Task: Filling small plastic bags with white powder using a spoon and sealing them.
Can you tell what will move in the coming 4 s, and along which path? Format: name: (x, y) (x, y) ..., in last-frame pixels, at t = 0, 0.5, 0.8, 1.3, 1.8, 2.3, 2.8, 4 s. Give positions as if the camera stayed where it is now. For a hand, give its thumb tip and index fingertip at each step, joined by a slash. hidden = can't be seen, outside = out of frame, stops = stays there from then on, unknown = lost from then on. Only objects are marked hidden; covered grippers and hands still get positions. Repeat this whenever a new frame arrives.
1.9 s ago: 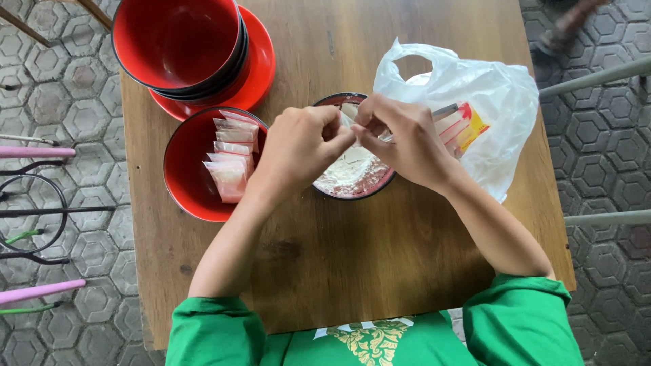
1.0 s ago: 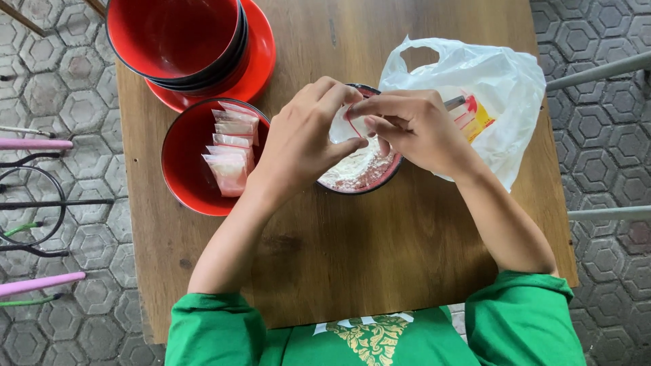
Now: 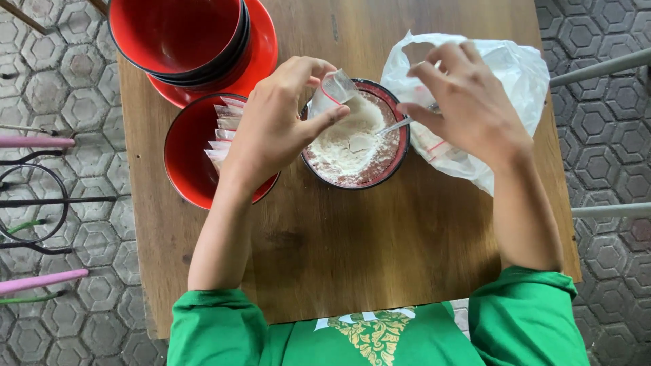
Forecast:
small clear zip bag: (330, 96) (330, 95) (333, 92) (342, 111) (321, 112) (320, 113) (339, 123) (326, 106)
long metal spoon: (405, 122) (390, 114) (400, 123) (409, 106) (404, 105) (413, 99) (478, 71) (471, 98)
left hand: (345, 111)/(333, 78) (349, 109)/(334, 75) (351, 110)/(337, 74) (357, 122)/(334, 89) (338, 122)/(308, 95) (337, 120)/(312, 95) (363, 132)/(339, 100) (342, 118)/(317, 91)
right hand: (402, 108)/(414, 77) (394, 110)/(396, 104) (397, 122)/(389, 123) (442, 83)/(429, 94) (437, 76)/(427, 88) (454, 67)/(443, 78) (563, 39)/(538, 53) (533, 75)/(517, 81)

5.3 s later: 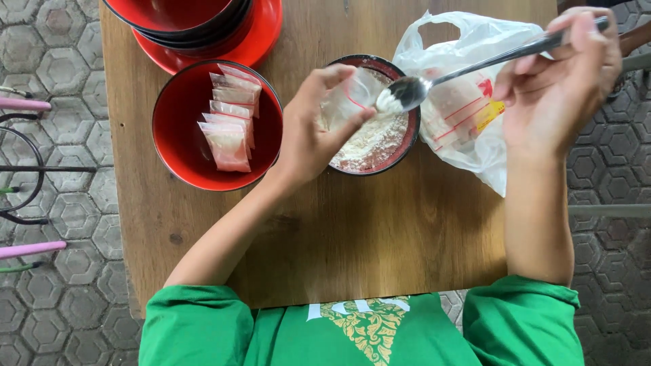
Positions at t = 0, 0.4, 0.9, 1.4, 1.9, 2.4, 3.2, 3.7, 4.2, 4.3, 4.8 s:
small clear zip bag: (348, 99) (349, 105) (348, 100) (342, 87) (343, 86) (344, 86) (359, 108) (359, 106) (352, 103) (352, 101) (332, 81)
long metal spoon: (490, 62) (474, 88) (484, 105) (439, 93) (424, 94) (427, 88) (496, 58) (413, 141) (487, 80) (488, 71) (433, 87)
left hand: (370, 110)/(350, 73) (375, 123)/(356, 79) (373, 116)/(352, 76) (362, 101)/(335, 67) (362, 101)/(336, 67) (362, 100)/(336, 68) (380, 122)/(362, 84) (376, 121)/(358, 85) (374, 117)/(360, 82) (373, 115)/(357, 80) (347, 94)/(326, 62)
right hand: (582, 21)/(551, 35) (546, 76)/(516, 85) (574, 110)/(552, 103) (496, 59)/(477, 69) (474, 55)/(456, 70) (479, 44)/(463, 63) (604, 18)/(565, 32) (452, 162)/(444, 150) (595, 67)/(560, 64) (605, 50)/(571, 50) (491, 55)/(475, 65)

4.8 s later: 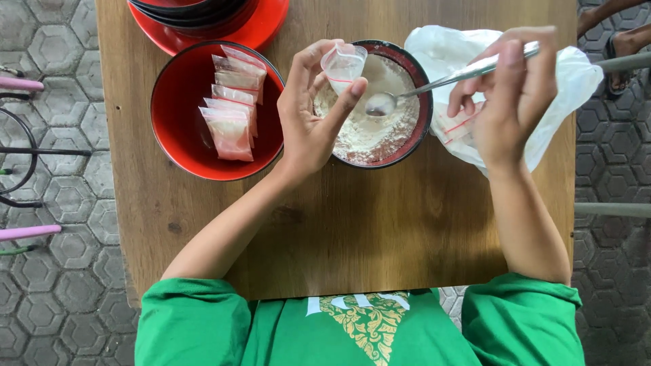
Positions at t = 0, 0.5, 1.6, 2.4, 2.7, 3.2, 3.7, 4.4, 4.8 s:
small clear zip bag: (344, 69) (347, 72) (350, 74) (357, 83) (371, 93) (373, 97) (375, 95) (370, 93) (377, 91)
long metal spoon: (450, 79) (433, 88) (429, 84) (501, 58) (510, 50) (436, 133) (515, 95) (502, 115) (486, 123)
left hand: (359, 84)/(338, 49) (362, 84)/(342, 49) (366, 86)/(344, 49) (376, 95)/(357, 59) (387, 114)/(369, 73) (388, 116)/(372, 76) (390, 116)/(373, 79) (385, 108)/(377, 81) (386, 110)/(377, 85)
right hand: (517, 46)/(496, 56) (489, 55)/(469, 68) (486, 43)/(466, 62) (600, 10)/(568, 27) (625, 14)/(579, 25) (486, 143)/(470, 135) (647, 108)/(593, 107) (584, 150)/(564, 130) (548, 143)/(534, 124)

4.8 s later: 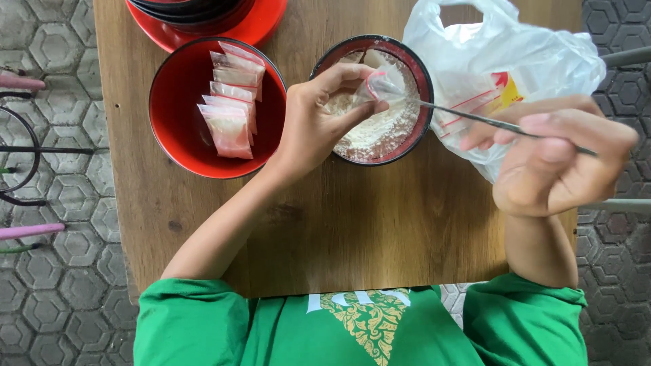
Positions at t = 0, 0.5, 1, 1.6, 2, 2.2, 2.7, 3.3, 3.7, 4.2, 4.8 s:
small clear zip bag: (376, 87) (376, 92) (358, 73) (353, 70) (351, 70) (351, 70) (348, 68) (347, 65) (365, 84) (368, 88) (356, 70)
long metal spoon: (486, 120) (480, 103) (519, 74) (423, 88) (422, 87) (422, 85) (430, 78) (488, 60) (495, 46) (462, 126) (475, 70)
left hand: (386, 107)/(376, 81) (389, 116)/(381, 73) (375, 89)/(356, 59) (366, 81)/(346, 53) (366, 81)/(345, 53) (366, 81)/(345, 53) (363, 78)/(343, 50) (363, 78)/(342, 46) (382, 105)/(365, 63) (383, 108)/(367, 66) (373, 89)/(352, 52)
right hand: (550, 140)/(535, 121) (567, 111)/(548, 97) (647, 94)/(590, 106) (463, 64)/(452, 75) (409, 84)/(399, 96) (411, 79)/(404, 92) (422, 70)/(413, 75) (500, 45)/(488, 47) (514, 32)/(503, 35) (461, 118)/(453, 105) (479, 53)/(457, 73)

